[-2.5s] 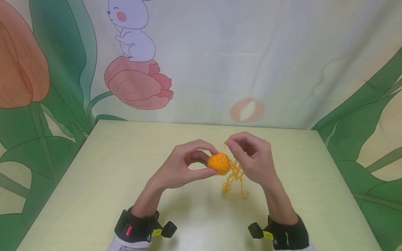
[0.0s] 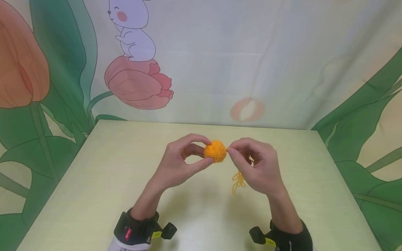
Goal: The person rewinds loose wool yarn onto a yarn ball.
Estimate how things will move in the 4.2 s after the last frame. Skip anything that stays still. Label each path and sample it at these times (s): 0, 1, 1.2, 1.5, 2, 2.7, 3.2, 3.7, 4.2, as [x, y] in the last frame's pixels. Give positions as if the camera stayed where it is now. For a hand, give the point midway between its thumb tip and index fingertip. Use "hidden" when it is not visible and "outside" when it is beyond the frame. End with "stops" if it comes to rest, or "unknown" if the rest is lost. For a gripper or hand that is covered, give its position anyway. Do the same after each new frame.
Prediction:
orange yarn ball with loose tail: [215, 151] [214, 152] [211, 149] [206, 141] [207, 141] [216, 154] [220, 164] [216, 156] [208, 142]
left hand: [207, 151] [206, 149] [203, 147] [199, 141] [201, 141] [210, 152] [212, 161] [207, 155] [200, 142]
right hand: [221, 149] [210, 147] [207, 151] [204, 155] [206, 161] [219, 150] [219, 146] [211, 147] [206, 154]

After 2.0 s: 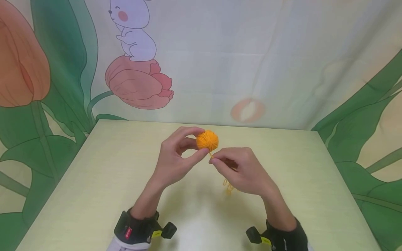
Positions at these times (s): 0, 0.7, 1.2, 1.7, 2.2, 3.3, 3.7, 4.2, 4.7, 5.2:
orange yarn ball with loose tail: [207, 141] [216, 154] [220, 164] [217, 156] [208, 142] [214, 151] [219, 160] [220, 165] [214, 151] [206, 138]
left hand: [201, 141] [210, 152] [212, 161] [207, 155] [200, 142] [208, 149] [211, 158] [211, 162] [204, 149] [199, 140]
right hand: [206, 161] [219, 150] [219, 146] [211, 147] [206, 154] [216, 155] [218, 152] [217, 150] [209, 150] [205, 160]

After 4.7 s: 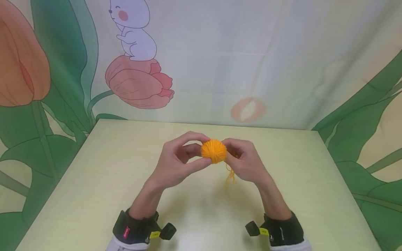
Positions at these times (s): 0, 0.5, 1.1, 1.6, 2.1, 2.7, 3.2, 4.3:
orange yarn ball with loose tail: [214, 151] [207, 138] [214, 147] [219, 159] [221, 163] [211, 145] [208, 140] [219, 159]
left hand: [204, 149] [199, 140] [207, 147] [211, 157] [210, 159] [202, 145] [200, 141] [210, 157]
right hand: [210, 149] [205, 160] [215, 156] [220, 151] [217, 147] [207, 151] [205, 159] [219, 151]

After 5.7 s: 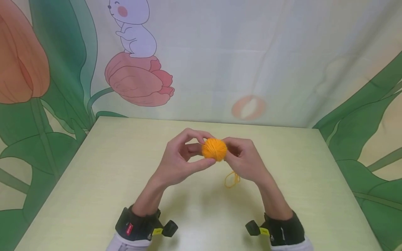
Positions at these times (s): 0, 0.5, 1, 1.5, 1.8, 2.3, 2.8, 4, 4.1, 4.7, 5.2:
orange yarn ball with loose tail: [215, 150] [209, 141] [209, 142] [214, 152] [218, 157] [220, 161] [217, 155] [167, 116] [164, 115] [186, 126] [207, 142]
left hand: [204, 150] [203, 140] [205, 142] [209, 150] [211, 155] [211, 158] [208, 152] [165, 119] [162, 118] [180, 127] [200, 140]
right hand: [210, 148] [206, 155] [210, 157] [215, 155] [220, 150] [218, 146] [215, 145] [228, 143] [234, 144] [241, 135] [203, 143]

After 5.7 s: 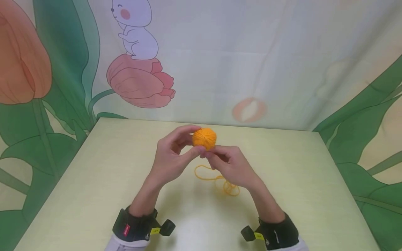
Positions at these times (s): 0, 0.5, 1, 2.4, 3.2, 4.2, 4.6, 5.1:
orange yarn ball with loose tail: [205, 139] [204, 138] [212, 150] [205, 140] [203, 141] [217, 162] [218, 161] [209, 142]
left hand: [199, 138] [200, 138] [207, 149] [198, 140] [198, 139] [210, 159] [209, 159] [201, 141]
right hand: [200, 155] [205, 157] [214, 152] [203, 154] [206, 160] [218, 145] [214, 145] [205, 152]

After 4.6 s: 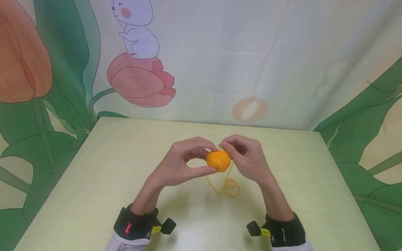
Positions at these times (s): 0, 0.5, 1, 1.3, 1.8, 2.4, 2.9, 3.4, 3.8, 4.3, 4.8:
orange yarn ball with loose tail: [219, 161] [209, 142] [205, 136] [208, 141] [213, 150] [219, 161] [218, 159] [207, 140] [206, 138] [212, 146] [218, 160]
left hand: [209, 158] [201, 141] [199, 137] [202, 141] [207, 149] [211, 158] [208, 156] [199, 140] [200, 139] [205, 146] [209, 158]
right hand: [215, 145] [206, 152] [205, 158] [209, 156] [216, 151] [219, 146] [214, 146] [203, 156] [205, 158] [213, 154] [219, 148]

